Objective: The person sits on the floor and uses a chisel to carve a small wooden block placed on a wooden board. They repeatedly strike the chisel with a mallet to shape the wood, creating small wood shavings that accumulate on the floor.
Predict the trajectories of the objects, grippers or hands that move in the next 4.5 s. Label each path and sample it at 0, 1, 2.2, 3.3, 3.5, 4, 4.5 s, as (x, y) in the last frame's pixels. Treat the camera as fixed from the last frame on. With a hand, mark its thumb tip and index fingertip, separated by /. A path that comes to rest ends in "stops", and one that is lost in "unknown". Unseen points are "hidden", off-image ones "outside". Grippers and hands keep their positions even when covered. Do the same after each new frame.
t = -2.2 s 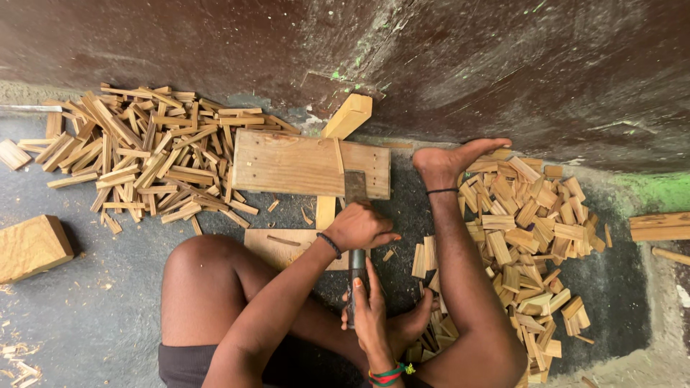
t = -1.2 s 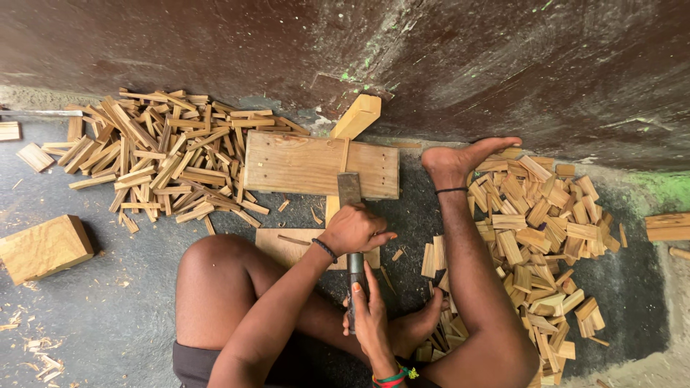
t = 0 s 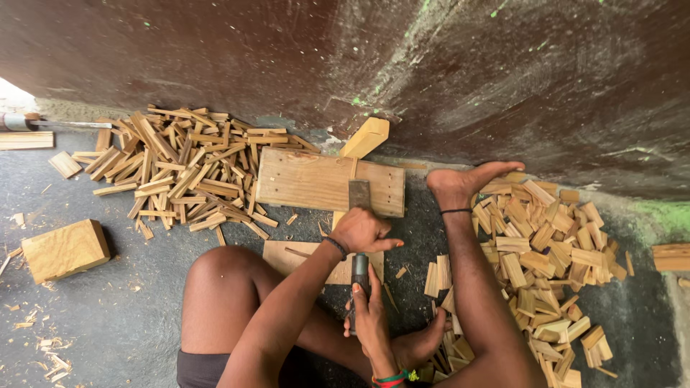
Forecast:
wide chisel with teal blade: (360, 252) (360, 231) (373, 245) (373, 253) (370, 258) (360, 262) (360, 260)
left hand: (401, 245)/(370, 240) (401, 232)/(370, 224) (351, 205)/(346, 176) (349, 194)/(337, 171) (381, 214)/(369, 184) (401, 251)/(380, 244) (400, 245)/(370, 238)

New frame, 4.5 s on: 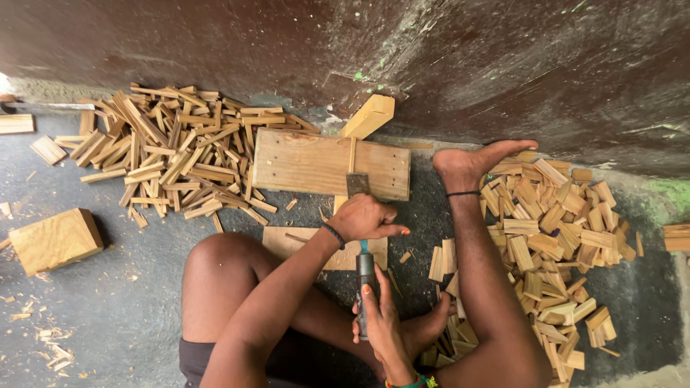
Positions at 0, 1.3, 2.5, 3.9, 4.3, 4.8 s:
wide chisel with teal blade: (363, 248) (352, 207) (368, 249) (360, 240) (359, 214) (366, 219)
left hand: (406, 234)/(374, 226) (394, 200)/(374, 186) (407, 242)/(384, 239) (398, 230)/(373, 225) (395, 209)/(377, 200) (406, 214)/(388, 204)
right hand: (532, 153)/(505, 142) (536, 149)/(509, 146) (530, 147)/(512, 143) (535, 143)/(514, 145) (535, 143)/(525, 138) (526, 139)/(513, 148)

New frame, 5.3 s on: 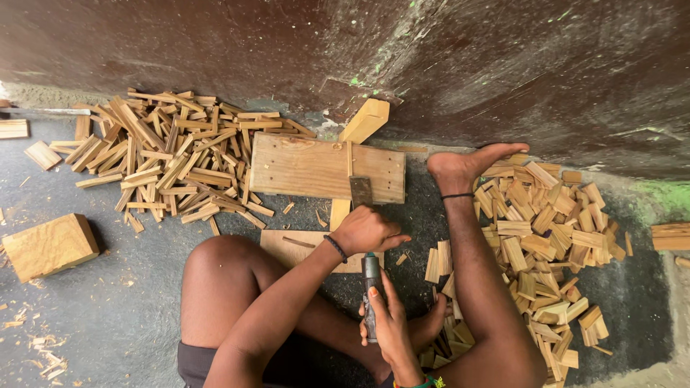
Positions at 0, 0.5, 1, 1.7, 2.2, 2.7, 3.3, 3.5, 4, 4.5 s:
wide chisel with teal blade: (369, 253) (361, 241) (364, 233) (358, 210) (361, 241) (366, 220) (354, 209) (366, 220) (384, 233) (386, 240)
left hand: (406, 241)/(385, 238) (396, 223)/(378, 224) (396, 220)/(380, 217) (396, 200)/(378, 195) (398, 228)/(377, 225) (399, 206)/(374, 200) (393, 195)/(373, 189) (380, 207)/(370, 198) (354, 186)/(350, 156) (355, 181)/(343, 162)
right hand: (519, 145)/(503, 145) (504, 134)/(534, 146) (526, 140)/(508, 140) (531, 141)/(506, 139) (523, 150)/(499, 131) (527, 146)/(506, 142) (523, 145)/(499, 144) (519, 137)/(506, 146) (524, 148)/(506, 147) (511, 134)/(515, 150)

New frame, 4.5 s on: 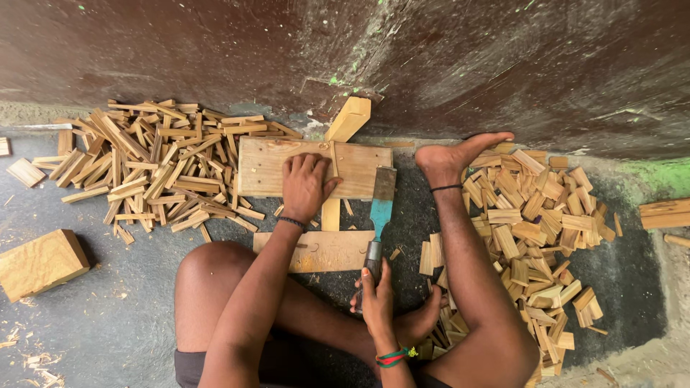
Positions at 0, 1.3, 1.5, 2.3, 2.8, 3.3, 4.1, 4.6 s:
wide chisel with teal blade: (377, 236) (355, 246) (354, 248) (351, 213) (362, 213) (379, 250) (366, 248) (357, 247)
left hand: (340, 180)/(327, 161) (394, 240)/(384, 223) (392, 238)/(369, 229) (389, 204)/(361, 196) (393, 206)/(379, 194) (333, 186)/(327, 150) (375, 203)/(359, 180) (393, 233)/(383, 218)
right hand: (490, 122)/(497, 137) (357, 279)/(368, 253) (482, 157)/(476, 148) (510, 130)/(486, 127) (395, 222)/(412, 206) (373, 288)/(389, 263) (366, 286)/(379, 261) (358, 288)/(370, 261)

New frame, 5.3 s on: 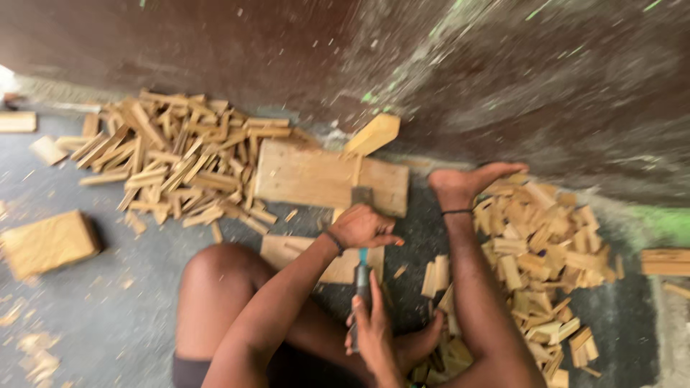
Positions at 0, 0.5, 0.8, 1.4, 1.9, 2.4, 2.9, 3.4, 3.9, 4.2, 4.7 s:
wide chisel with teal blade: (362, 260) (359, 225) (360, 221) (381, 239) (366, 258) (366, 256) (365, 255) (363, 251) (366, 237) (368, 229) (367, 221)
left hand: (400, 244)/(380, 235) (397, 213)/(378, 202) (400, 204)/(379, 196) (423, 243)/(402, 233) (406, 254)/(387, 247) (404, 248)/(376, 245) (403, 244)/(377, 241) (402, 240)/(374, 238) (406, 226)/(379, 221) (408, 222)/(379, 217) (408, 216)/(379, 208)
right hand: (359, 299)/(374, 274) (346, 272)/(365, 247) (351, 258)/(372, 235) (369, 273)/(385, 252) (364, 297)/(378, 271) (360, 297)/(378, 272) (359, 291)/(377, 267) (352, 287)/(373, 262) (358, 274)/(377, 250) (358, 265)/(377, 241) (357, 256)/(377, 232)

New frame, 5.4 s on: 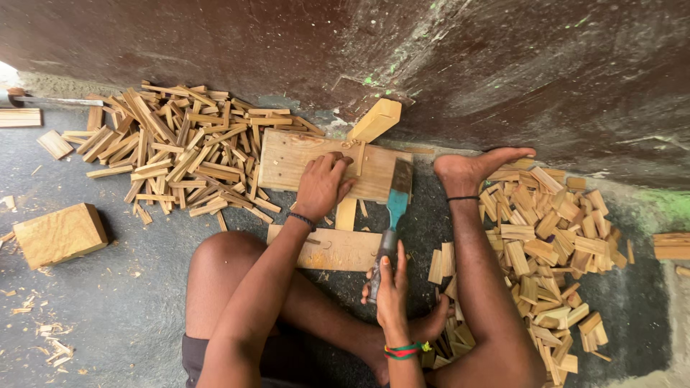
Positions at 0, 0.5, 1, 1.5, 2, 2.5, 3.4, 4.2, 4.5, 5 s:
wide chisel with teal blade: (392, 225) (384, 238) (383, 241) (365, 248) (362, 247) (363, 235) (361, 210) (378, 219) (373, 234) (375, 236)
thin wooden strip: (360, 158) (354, 159) (354, 159) (352, 156) (352, 156) (352, 156) (352, 156) (352, 156) (351, 158) (337, 157)
left hand: (354, 181)/(348, 162) (353, 185)/(351, 164) (351, 183)/(341, 159) (406, 245)/(404, 216) (400, 236)/(378, 227) (398, 220)/(374, 215) (399, 198)/(377, 189) (351, 178)/(335, 164) (341, 168)/(331, 169) (338, 170)/(325, 178)
right hand: (379, 260)/(392, 241) (378, 277)/(394, 255) (376, 279)/(391, 256) (362, 291)/(376, 265) (361, 283)/(375, 258) (356, 273)/(372, 250) (350, 246)/(372, 223) (370, 255)/(381, 235) (367, 271)/(382, 250) (368, 270)/(383, 250)

